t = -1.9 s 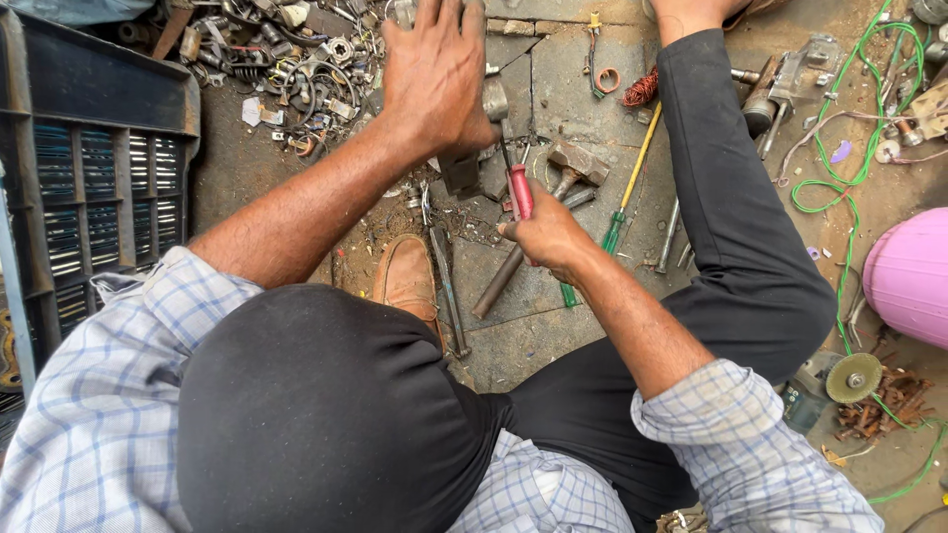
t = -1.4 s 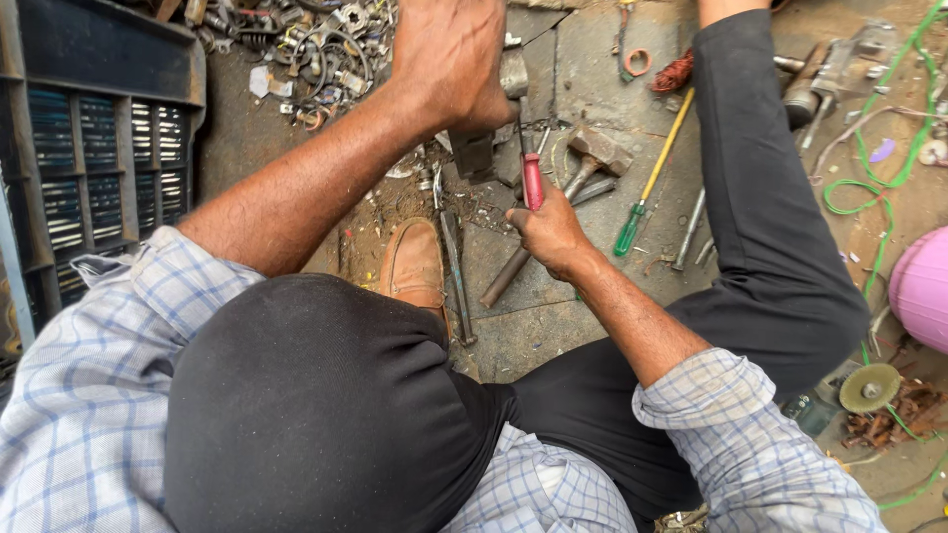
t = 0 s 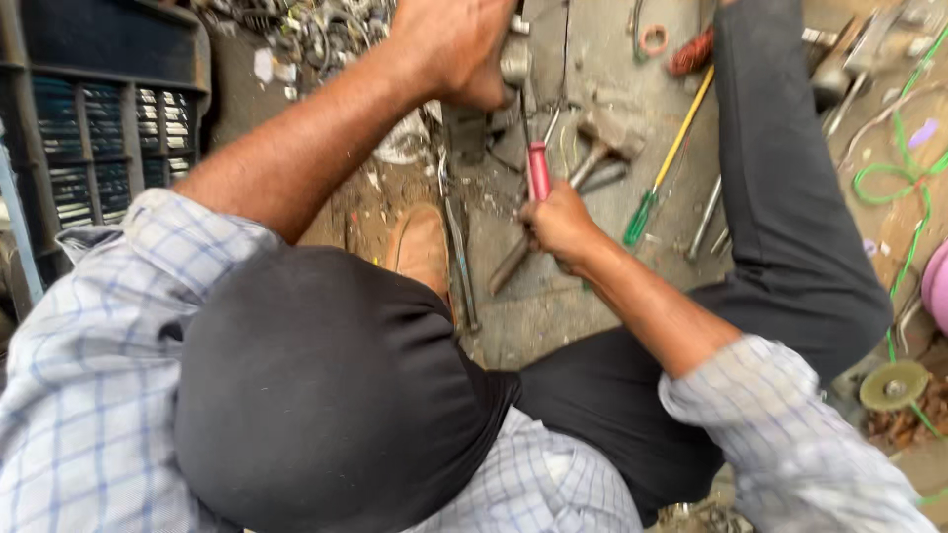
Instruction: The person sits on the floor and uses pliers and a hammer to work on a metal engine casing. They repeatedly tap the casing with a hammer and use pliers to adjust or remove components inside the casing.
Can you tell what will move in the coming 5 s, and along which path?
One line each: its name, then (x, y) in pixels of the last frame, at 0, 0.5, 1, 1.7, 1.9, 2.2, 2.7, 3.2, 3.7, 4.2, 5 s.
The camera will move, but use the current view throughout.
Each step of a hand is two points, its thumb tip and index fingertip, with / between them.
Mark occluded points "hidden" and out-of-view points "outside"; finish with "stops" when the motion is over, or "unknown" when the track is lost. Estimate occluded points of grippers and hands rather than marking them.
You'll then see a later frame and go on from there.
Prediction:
gray metal engine casing: hidden (463, 78) (435, 70) (415, 118) (410, 118) (407, 117) (431, 102) (478, 53) (480, 40) (477, 49) (470, 68)
red-handled pliers: (538, 160) (533, 155) (556, 203) (543, 205) (541, 204) (526, 207) (560, 180) (586, 164) (573, 174) stops
right hand: (522, 219)/(526, 201) (510, 192)/(521, 162) (543, 250)/(539, 234) (531, 240)/(536, 216) (529, 238)/(534, 220) (519, 244)/(516, 229) (543, 212)/(542, 191) (568, 198)/(566, 183) (556, 204)/(557, 188) stops

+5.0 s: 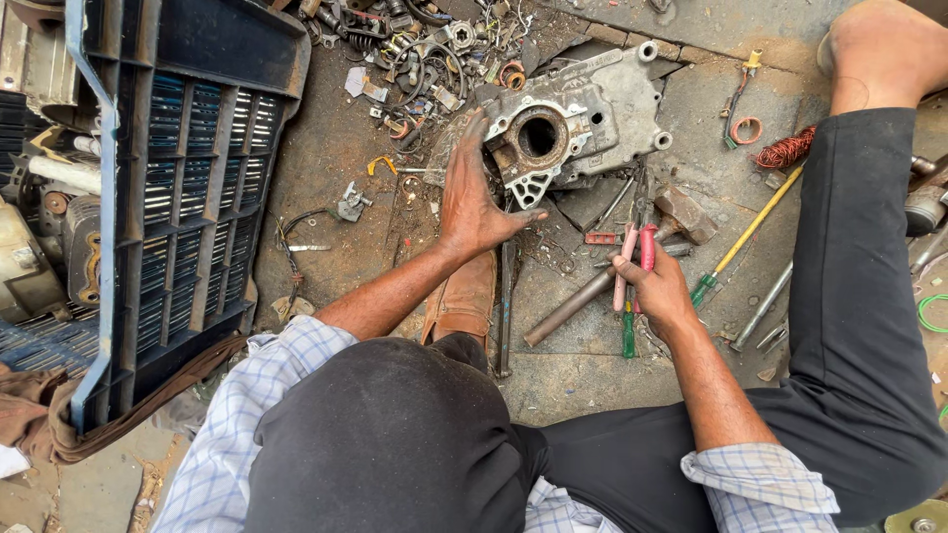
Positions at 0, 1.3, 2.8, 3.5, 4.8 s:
left hand: (544, 216)/(482, 116) (532, 221)/(531, 187) (509, 157)/(496, 158) (494, 172)/(469, 151) (512, 199)/(468, 142)

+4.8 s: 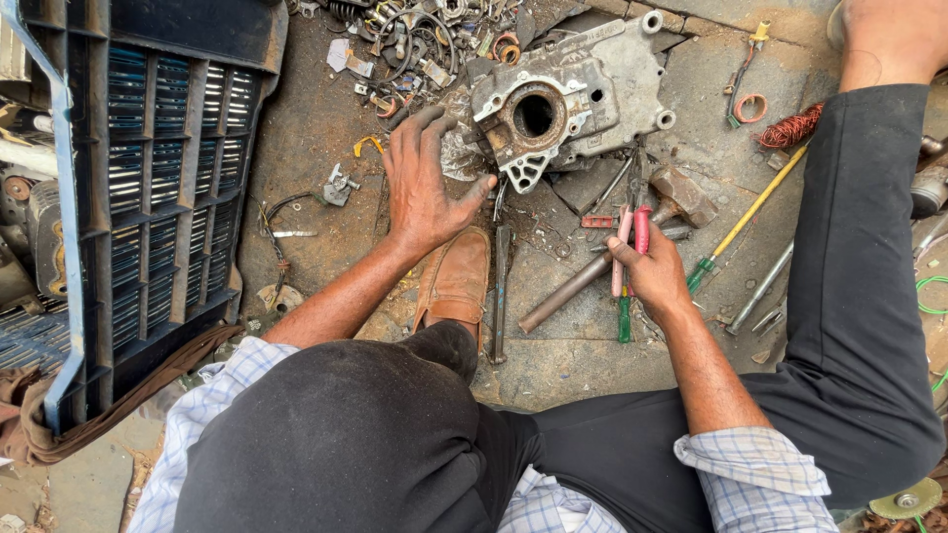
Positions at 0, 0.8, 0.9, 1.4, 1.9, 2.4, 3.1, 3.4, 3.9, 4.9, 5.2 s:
gray metal engine casing: (569, 101) (569, 101) (569, 101) (569, 101) (569, 101) (569, 101) (569, 101) (569, 101) (567, 91) (566, 108) (567, 130)
left hand: (498, 181)/(451, 119) (540, 203)/(504, 106) (529, 204)/(510, 122) (517, 203)/(515, 137) (520, 201)/(514, 139) (525, 200)/(519, 133) (539, 198)/(486, 73) (538, 201)/(484, 65) (519, 134)/(456, 62) (518, 168)/(469, 65) (506, 187)/(472, 97)

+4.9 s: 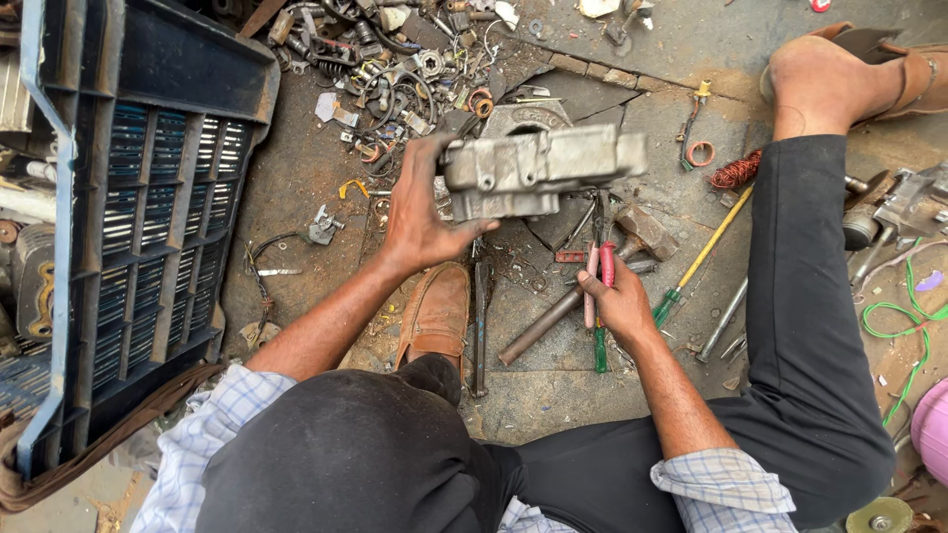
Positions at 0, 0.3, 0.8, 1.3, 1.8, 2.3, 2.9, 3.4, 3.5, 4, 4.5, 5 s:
gray metal engine casing: (536, 169) (538, 187) (539, 184) (538, 184) (536, 166) (537, 140) (526, 136) (530, 155) (531, 168) (543, 202) (540, 213) (538, 211)
left hand: (494, 221)/(449, 133) (484, 237)/(452, 159) (487, 239)/(450, 148) (487, 237)/(450, 144) (492, 217)/(446, 121) (494, 192)/(448, 85) (479, 190)/(435, 84) (483, 207)/(442, 110) (483, 216)/(444, 125) (484, 255)/(460, 189) (473, 273)/(465, 228) (476, 273)/(464, 228)

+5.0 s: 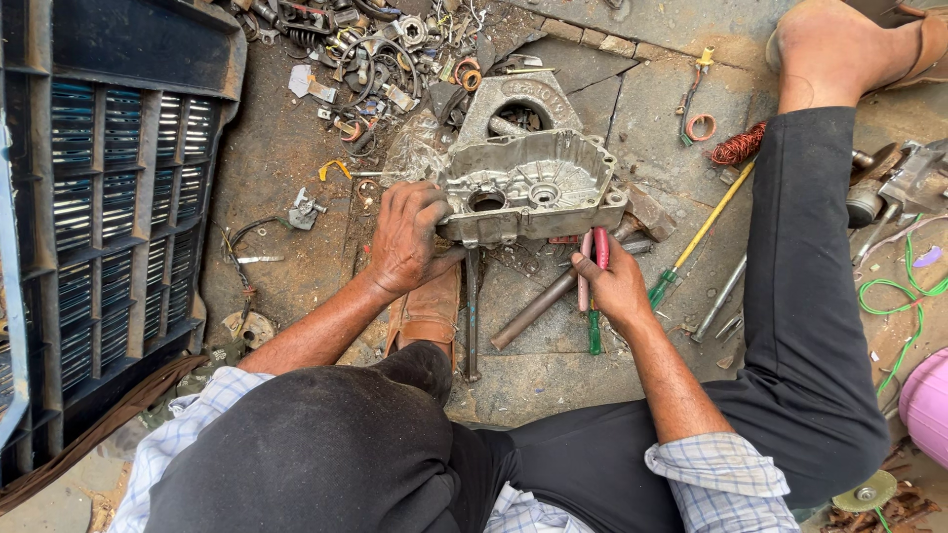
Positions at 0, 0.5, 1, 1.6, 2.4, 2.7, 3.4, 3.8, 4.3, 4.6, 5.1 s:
gray metal engine casing: (527, 187) (527, 186) (525, 180) (522, 173) (502, 114) (491, 120) (491, 114) stops
left hand: (465, 253)/(449, 207) (468, 245)/(441, 184) (473, 236)/(427, 160) (468, 230)/(415, 148) (468, 185)/(395, 123) (469, 181)/(401, 154) (458, 191)/(429, 165) (444, 201)/(430, 167) (428, 180)/(436, 166) (436, 174)/(443, 168) (451, 174)/(452, 170)

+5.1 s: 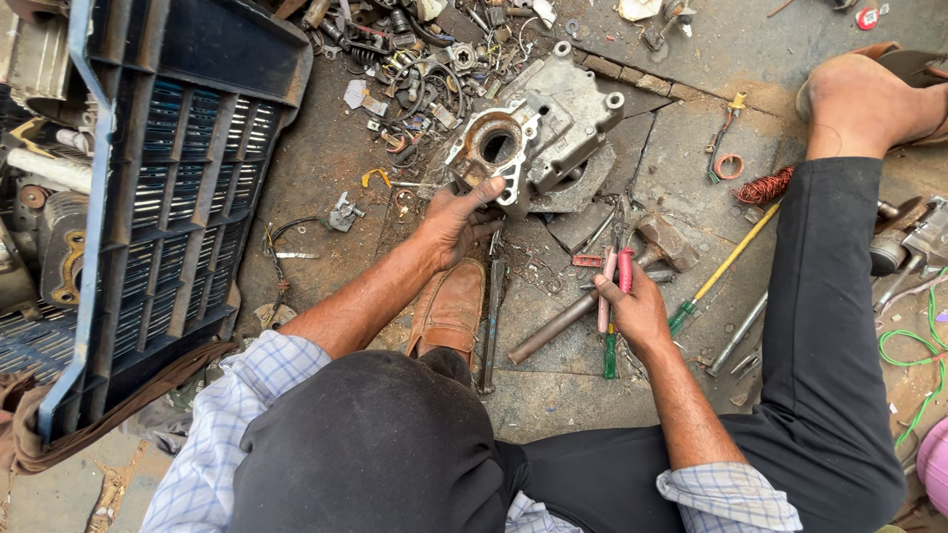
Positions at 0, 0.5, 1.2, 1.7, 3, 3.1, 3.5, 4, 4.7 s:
gray metal engine casing: (533, 130) (519, 122) (579, 204) (562, 165) (556, 167) (555, 167) stops
red-handled pliers: (618, 261) (618, 262) (614, 271) (583, 290) (581, 283) stops
left hand: (494, 189)/(492, 186) (508, 203)/(431, 123) (505, 239)/(536, 206) (458, 186)/(446, 139) (476, 177)/(482, 179) (474, 178)/(482, 179) (474, 178)/(482, 179) (470, 174)/(463, 172) (468, 177)/(475, 178)
right hand: (598, 279)/(607, 263) (598, 281)/(607, 268) (594, 289)/(608, 269) (570, 316)/(578, 286) (571, 308)/(582, 299) (571, 308)/(582, 299) (572, 307)/(584, 294) (571, 303)/(582, 284) (568, 301)/(584, 277)

